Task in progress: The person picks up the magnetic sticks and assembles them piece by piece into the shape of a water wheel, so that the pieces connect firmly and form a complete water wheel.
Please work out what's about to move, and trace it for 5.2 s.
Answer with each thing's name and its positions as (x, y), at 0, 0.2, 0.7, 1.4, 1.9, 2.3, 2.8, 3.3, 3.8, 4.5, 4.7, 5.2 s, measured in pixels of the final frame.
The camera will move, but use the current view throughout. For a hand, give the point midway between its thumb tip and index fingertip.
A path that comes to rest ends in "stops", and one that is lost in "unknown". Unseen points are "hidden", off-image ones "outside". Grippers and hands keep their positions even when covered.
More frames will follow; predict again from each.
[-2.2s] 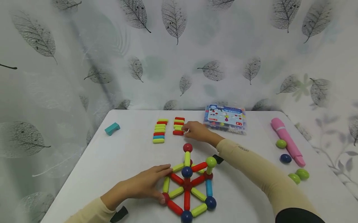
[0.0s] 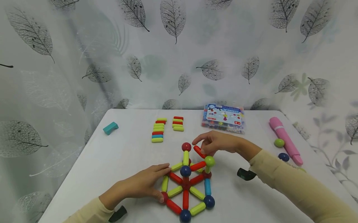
red magnetic stick: (199, 151) (199, 152) (196, 154) (168, 159) stops
left hand: (171, 185) (171, 185) (171, 185) (171, 185) (174, 176) (172, 179) (168, 184) (168, 194) (172, 207) (164, 176) (163, 171) (165, 169)
right hand: (199, 148) (198, 147) (194, 148) (209, 149) (216, 200) (211, 203) (212, 187) (211, 172) (203, 163) (212, 157) (210, 154) (191, 131)

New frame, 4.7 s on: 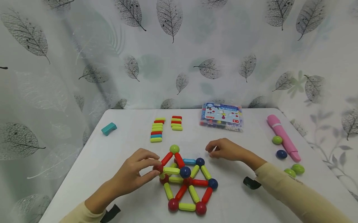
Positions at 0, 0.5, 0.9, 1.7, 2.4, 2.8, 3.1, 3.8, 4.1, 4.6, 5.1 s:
yellow magnetic stick: (177, 128) (177, 128) (177, 128) (177, 129) (198, 138) (201, 155) stops
dark blue magnetic ball: (281, 154) (281, 154) (281, 154) (281, 154) (281, 154) (281, 154) (281, 154) (281, 154) (281, 154) (281, 155) (258, 149)
right hand: (209, 153) (189, 131) (178, 128) (178, 129) (196, 137) (201, 154) (201, 156) (210, 151) (248, 135) (279, 152) (254, 149)

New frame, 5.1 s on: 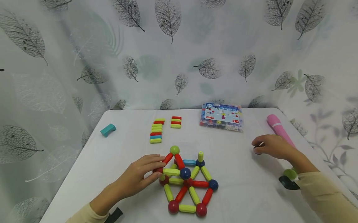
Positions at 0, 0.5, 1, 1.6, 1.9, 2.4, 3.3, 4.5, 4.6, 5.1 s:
dark blue magnetic ball: (258, 149) (210, 147) (200, 150) (200, 149) (200, 149) (200, 149) (200, 149) (200, 149) (200, 149) hidden
yellow magnetic stick: (176, 126) (176, 126) (176, 126) (176, 126) (176, 126) (174, 126) (183, 127) (189, 148) (189, 151) (191, 161)
right hand: (254, 149) (209, 145) (199, 148) (190, 130) (183, 126) (175, 126) (183, 128) (189, 151) (189, 154) (192, 163)

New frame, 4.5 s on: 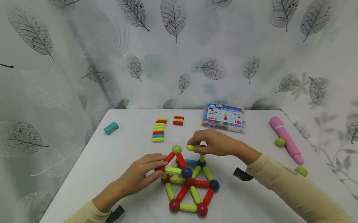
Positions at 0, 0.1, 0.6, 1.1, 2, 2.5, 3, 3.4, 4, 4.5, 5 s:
yellow magnetic stick: (192, 147) (192, 151) (193, 160) stops
right hand: (192, 150) (192, 154) (194, 163) (195, 166) (200, 157) (209, 161) (207, 163) (205, 162) (190, 130) (178, 124) (179, 127)

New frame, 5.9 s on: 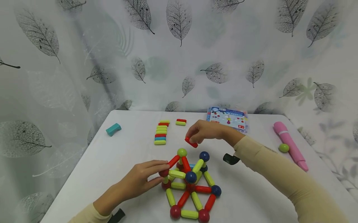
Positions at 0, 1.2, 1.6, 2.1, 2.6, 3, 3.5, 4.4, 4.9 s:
dark blue magnetic ball: (204, 157) (204, 157) (207, 158) (205, 155) (180, 152) stops
red magnetic stick: (191, 142) (194, 155) (193, 154) (193, 154) (193, 154) (193, 154) (193, 154) hidden hidden
left hand: (168, 175) (168, 174) (171, 173) (171, 174) (171, 167) (178, 159) (179, 159) (174, 181) (175, 180)
right hand: (189, 140) (193, 153) (203, 154) (203, 155) (209, 153) (216, 179) (214, 185) (200, 160) (200, 160)

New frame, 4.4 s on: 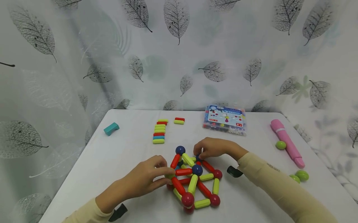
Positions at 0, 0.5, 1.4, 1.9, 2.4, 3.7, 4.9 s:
yellow magnetic stick: (179, 122) (179, 122) (179, 122) (178, 123) (179, 127) (201, 151) (201, 152)
right hand: (199, 158) (199, 158) (182, 122) (181, 124) (181, 129) (202, 154) (250, 136)

